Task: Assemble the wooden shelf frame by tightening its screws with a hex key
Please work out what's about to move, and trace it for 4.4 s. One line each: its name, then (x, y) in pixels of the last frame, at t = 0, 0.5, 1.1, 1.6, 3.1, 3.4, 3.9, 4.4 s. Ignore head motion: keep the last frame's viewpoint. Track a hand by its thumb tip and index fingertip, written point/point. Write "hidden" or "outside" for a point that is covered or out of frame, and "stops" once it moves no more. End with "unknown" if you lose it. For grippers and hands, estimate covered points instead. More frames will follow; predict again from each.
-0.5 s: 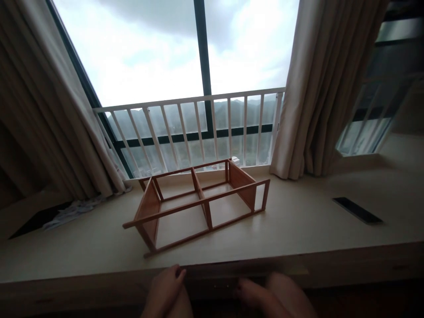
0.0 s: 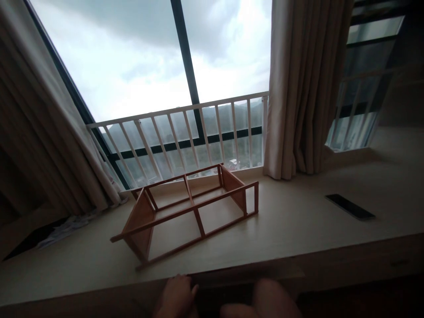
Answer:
left hand: (196, 285)/(192, 288) (194, 281)/(191, 285) (183, 287)/(182, 295) (180, 310)/(182, 310) (198, 315)/(184, 308) outside/(181, 316) outside outside

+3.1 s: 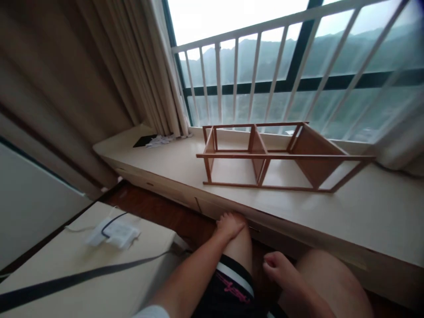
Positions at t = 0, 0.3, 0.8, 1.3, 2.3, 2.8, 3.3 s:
left hand: (245, 224)/(233, 216) (237, 224)/(231, 219) (161, 231)/(162, 226) (136, 245)/(137, 241) (164, 223)/(162, 224) (157, 227)/(157, 228) (166, 210)/(163, 214)
right hand: (268, 268)/(274, 271) (265, 258)/(271, 262) (255, 257)/(261, 261) (255, 253)/(261, 259) (259, 249)/(263, 250) (265, 254)/(267, 253) (261, 252)/(265, 251)

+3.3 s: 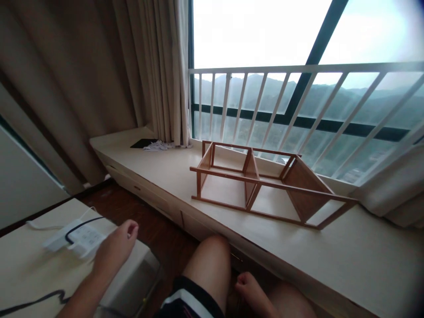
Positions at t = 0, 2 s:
wooden three-tier shelf frame: (251, 178) (294, 196)
left hand: (144, 222)/(140, 226) (264, 253)/(264, 254)
right hand: (238, 289)/(242, 289) (254, 281)/(258, 281)

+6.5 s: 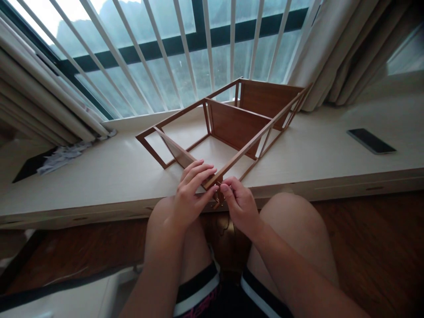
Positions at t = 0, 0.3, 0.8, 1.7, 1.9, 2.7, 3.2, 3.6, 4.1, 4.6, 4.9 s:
wooden three-tier shelf frame: (235, 128) (233, 128) (215, 137) (207, 142) (207, 141) (212, 140) stops
small metal hex key: (221, 187) hidden hidden hidden hidden hidden hidden hidden (220, 187) (214, 197) (213, 195)
left hand: (216, 187)/(217, 171) (218, 189)/(216, 171) (214, 193)/(214, 171) (211, 190)/(213, 174) (211, 190)/(213, 174) (213, 188)/(214, 175) (211, 190)/(211, 175) (209, 189)/(210, 175) (209, 190)/(210, 175) (208, 193)/(210, 178) (207, 193)/(211, 179)
right hand: (223, 188)/(222, 193) (220, 185)/(221, 191) (217, 182)/(221, 200) (218, 188)/(220, 191) (220, 181)/(222, 196) (216, 184)/(217, 191) (216, 182)/(219, 193) (218, 178)/(222, 194) (213, 189)/(217, 189) stops

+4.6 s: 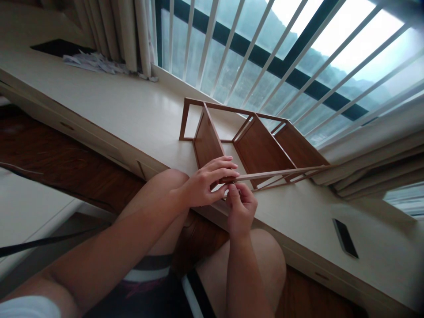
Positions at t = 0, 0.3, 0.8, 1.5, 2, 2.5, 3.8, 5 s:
small metal hex key: (227, 194) (226, 193) (232, 201) (242, 216) (242, 218) (238, 206) (239, 201) (240, 203)
left hand: (227, 188)/(241, 178) (226, 188)/(241, 179) (227, 186)/(237, 177) (235, 205)/(232, 217) (239, 204)/(238, 213) (238, 194)/(238, 204) (239, 188)/(239, 199) (237, 188)/(240, 200)

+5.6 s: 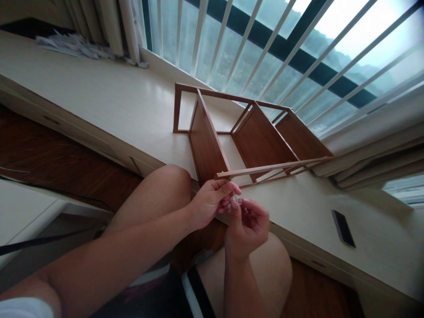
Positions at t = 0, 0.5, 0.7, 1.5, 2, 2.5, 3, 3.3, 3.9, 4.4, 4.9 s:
right hand: (234, 205)/(243, 204) (235, 203)/(235, 205) (235, 206)/(238, 204) (238, 205)/(251, 202) (239, 202)/(233, 207) (239, 204)/(240, 203) (237, 204)/(249, 200) (237, 204)/(249, 202) (238, 201)/(228, 207) (235, 207)/(231, 208) (236, 206)/(238, 201)

